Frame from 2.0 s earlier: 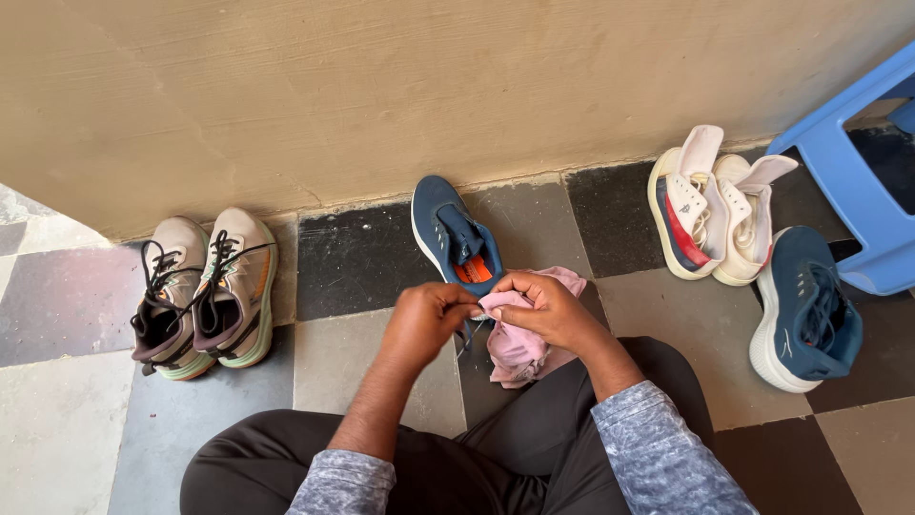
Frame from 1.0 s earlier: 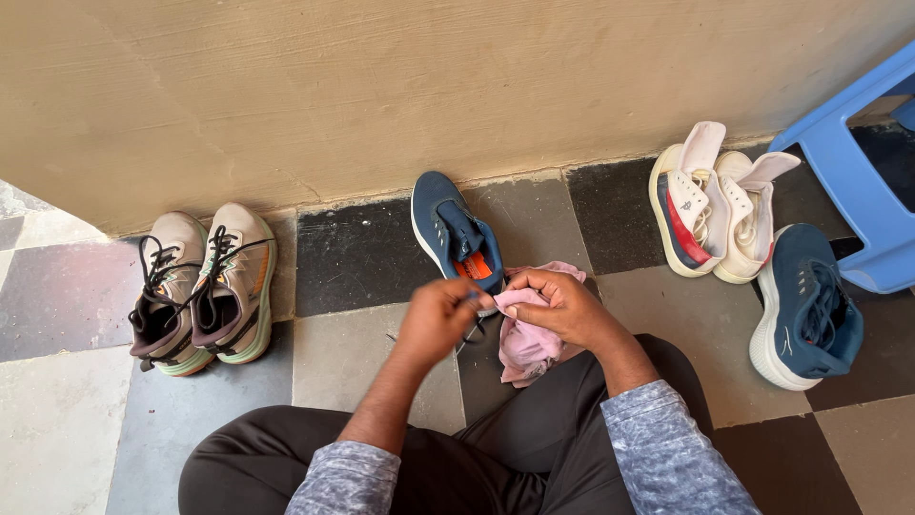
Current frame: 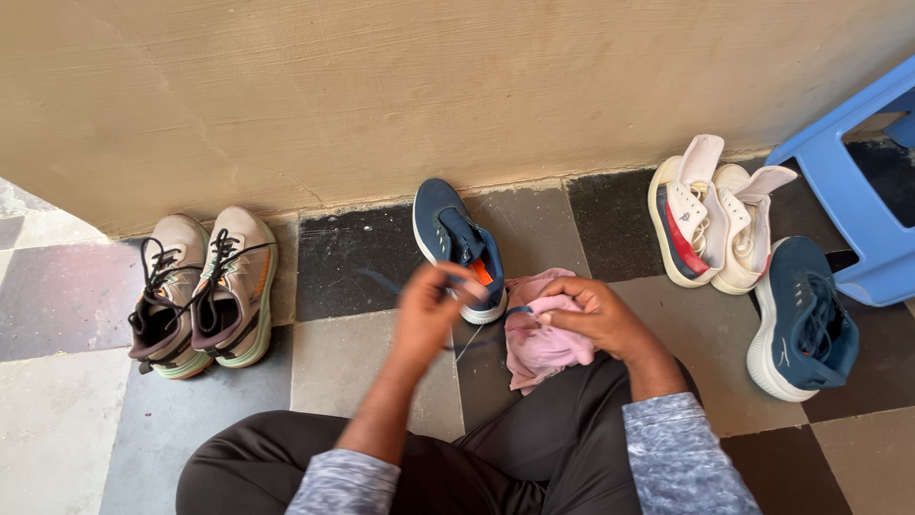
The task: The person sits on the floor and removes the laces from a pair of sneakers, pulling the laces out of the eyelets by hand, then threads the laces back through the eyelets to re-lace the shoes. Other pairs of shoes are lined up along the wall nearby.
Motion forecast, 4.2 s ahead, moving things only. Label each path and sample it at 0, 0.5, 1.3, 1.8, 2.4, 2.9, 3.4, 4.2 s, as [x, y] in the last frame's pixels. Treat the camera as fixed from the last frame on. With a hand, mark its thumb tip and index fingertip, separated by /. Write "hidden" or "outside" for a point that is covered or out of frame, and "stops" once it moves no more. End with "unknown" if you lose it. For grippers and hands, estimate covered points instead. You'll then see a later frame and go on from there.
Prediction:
pink cloth: [543, 335] [552, 325] [539, 324] [721, 411] [850, 445] stops
blue shoelace: [465, 303] [425, 275] [437, 293] [436, 289] [411, 314] [412, 293] [452, 287] [500, 183]
left hand: [478, 286]/[470, 277] [420, 263]/[426, 271] [437, 274]/[439, 285] [431, 261]/[425, 281] [401, 265]/[400, 281] [402, 254]/[403, 267] [468, 274]/[453, 284] [501, 92]/[495, 114]
right hand: [544, 318]/[536, 308] [571, 291]/[567, 276] [535, 335]/[529, 275] [766, 372]/[796, 342] [448, 406]/[438, 392] [651, 386]/[651, 379] [726, 447]/[713, 408] [523, 224]/[514, 213]

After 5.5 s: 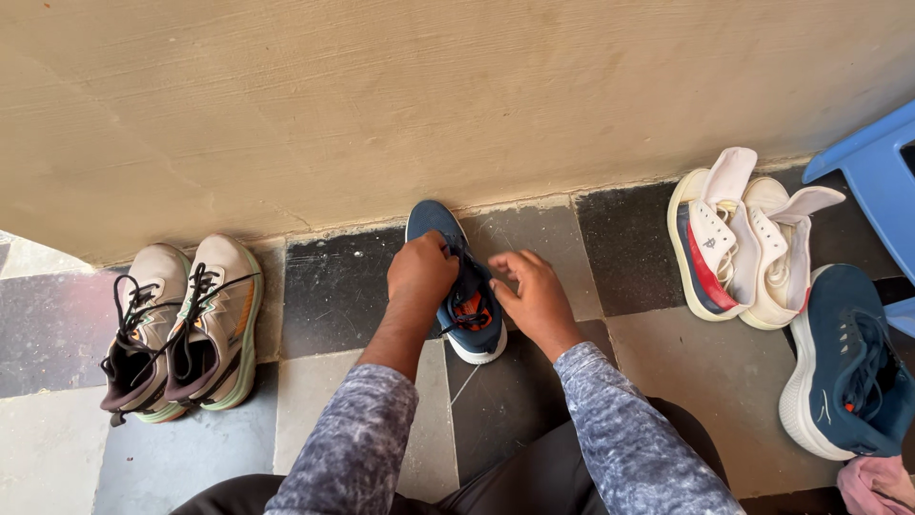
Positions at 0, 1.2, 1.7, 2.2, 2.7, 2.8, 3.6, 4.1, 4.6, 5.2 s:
blue shoelace: [460, 290] [554, 256] [856, 326] [876, 397] outside hidden hidden hidden hidden hidden
blue sneaker with white sole: [457, 283] [554, 278] [819, 327] [837, 405] [823, 384] stops
blue sneaker with white sole: [846, 362] [866, 355] [861, 367] outside [913, 442] stops
beige sneaker with mint sole: [146, 332] [146, 332] [146, 332] [146, 332] [146, 332] [146, 332] [146, 332] [146, 332] [156, 320] [160, 315]
left hand: [454, 256]/[444, 248] [528, 305]/[529, 243] [762, 344]/[816, 280] [814, 410]/[839, 364] [863, 418]/[862, 362] [865, 434]/[874, 369] outside outside/[435, 436] [149, 390]/[121, 377] [150, 384]/[147, 379]
right hand: [492, 282]/[492, 262] [823, 388]/[870, 365] [864, 451]/[888, 442] [899, 506]/outside outside [887, 407]/[906, 381] [826, 207]/[841, 191] [503, 280]/[513, 271] [303, 400]/[293, 374] [233, 389]/[225, 369]

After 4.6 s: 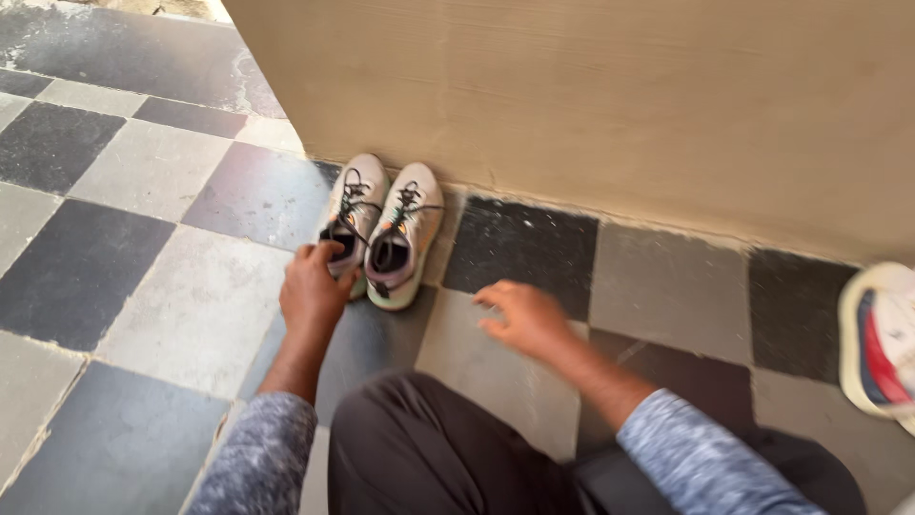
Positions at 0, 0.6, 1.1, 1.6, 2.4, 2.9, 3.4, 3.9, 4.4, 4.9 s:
beige sneaker with mint sole: [350, 222] [351, 219] [544, 252] [576, 262] [571, 270] [574, 270] [570, 273] [577, 275] [608, 282] [615, 291]
beige sneaker with mint sole: [403, 235] [409, 243] [606, 260] [638, 287] [625, 293] [620, 295] [622, 296] [659, 302] [715, 314] [735, 308]
black shoelace: [352, 197] [352, 189] [565, 225] [601, 239] [592, 254] [592, 254] [592, 254] [593, 256] [625, 270] [630, 276]
left hand: [355, 273]/[339, 254] [352, 268]/[352, 264] [561, 303]/[557, 295] [592, 324]/[583, 316] [588, 339]/[575, 326] [596, 314]/[593, 310] [567, 341]/[566, 335] [583, 342]/[578, 336] [603, 354]/[604, 350] [595, 296]/[590, 297]
right hand: [481, 327]/[475, 303] [410, 299]/[409, 279] [623, 339]/[622, 313] [660, 359]/[662, 333] [658, 361]/[647, 332] [663, 332]/[669, 339] [642, 334]/[661, 306] [690, 331]/[700, 301] [762, 347]/[776, 321] [650, 307]/[652, 303]

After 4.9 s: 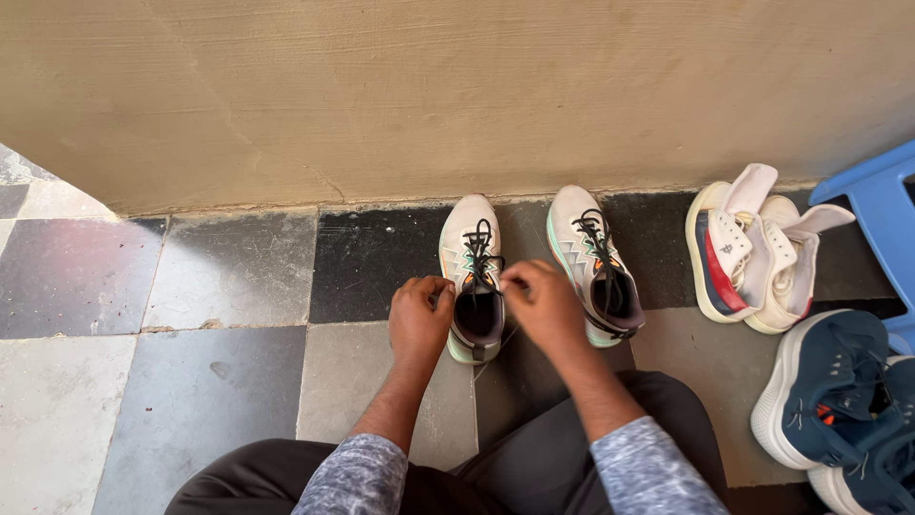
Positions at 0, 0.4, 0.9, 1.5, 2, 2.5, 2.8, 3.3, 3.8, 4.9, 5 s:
black shoelace: [479, 257] [474, 255] [477, 254] [482, 269] [481, 275] [481, 277] [489, 285] [483, 286] [487, 285] [504, 275] [505, 275]
left hand: [451, 287]/[448, 289] [451, 282]/[450, 282] [477, 293]/[468, 264] [482, 301]/[477, 272] [486, 300]/[478, 274] [492, 304]/[482, 275] [486, 313]/[484, 281] [484, 304]/[480, 294] stops
right hand: [504, 285]/[506, 279] [490, 283]/[495, 275] [484, 283]/[490, 281] [485, 301]/[493, 305] [534, 339]/[541, 348] [501, 402]/[516, 402] [518, 295]/[521, 291] [491, 286]/[497, 285] [495, 279]/[495, 282] [564, 237]/[564, 236] [575, 226]/[576, 227]

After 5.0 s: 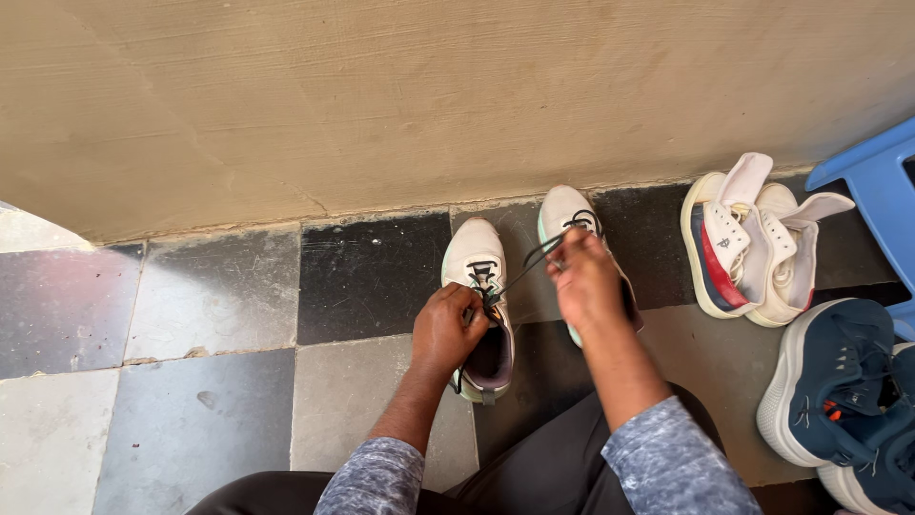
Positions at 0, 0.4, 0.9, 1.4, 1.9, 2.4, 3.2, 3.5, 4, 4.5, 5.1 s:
beige sneaker with mint sole: [478, 303] [478, 307] [479, 308] [480, 306] [472, 313] [464, 310] [472, 315] [469, 314] [469, 308] [465, 310] [463, 316]
black shoelace: [500, 289] [488, 289] [486, 295] [485, 292] [472, 297] [467, 313] [462, 302] [463, 301] [469, 300] [466, 293] [466, 301]
left hand: [481, 313]/[477, 308] [479, 312]/[474, 311] [482, 315]/[476, 309] [485, 315]/[478, 311] [477, 318]/[460, 327] [406, 298]/[392, 325] [270, 261]/[212, 239] [438, 305]/[427, 276] [483, 407]/[478, 402] [468, 313]/[465, 306] [450, 312]/[446, 303]
right hand: [571, 235]/[571, 236] [558, 233]/[570, 210] [494, 301]/[495, 295] [499, 292]/[497, 294] [493, 295]/[491, 297] [489, 300]/[490, 304] [490, 298]/[486, 290] [487, 302]/[476, 298] [491, 297]/[489, 290] [483, 313]/[486, 308] [480, 315]/[478, 301]

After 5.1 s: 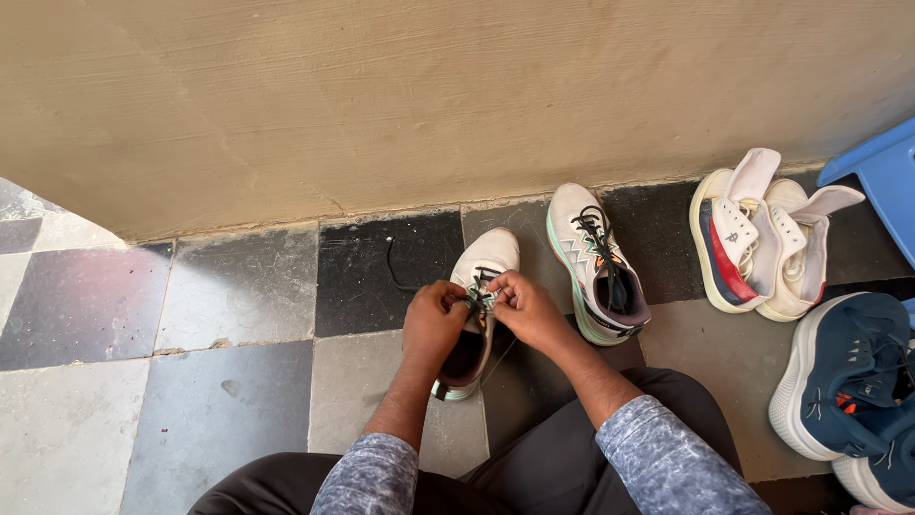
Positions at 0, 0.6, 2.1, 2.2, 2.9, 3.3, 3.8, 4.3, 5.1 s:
beige sneaker with mint sole: [475, 309] [465, 309] [456, 306] [458, 306] [458, 304] [452, 306] [453, 306] [459, 312] [445, 310]
black shoelace: [478, 295] [468, 286] [460, 290] [460, 289] [459, 291] [455, 293] [450, 289] [458, 292] [447, 293]
left hand: [462, 305]/[458, 297] [423, 280]/[432, 291] [454, 309]/[437, 281] [458, 313]/[442, 280] [436, 308]/[446, 276] [445, 318]/[446, 283] [446, 321]/[433, 269] [449, 317]/[442, 281] [440, 324]/[433, 265]
right hand: [491, 308]/[489, 295] [501, 285]/[502, 289] [472, 318]/[480, 289] [465, 329]/[470, 289] [482, 307]/[480, 284] [476, 313]/[473, 284] [463, 308]/[464, 301] [455, 315]/[469, 312] [465, 312]/[460, 301]

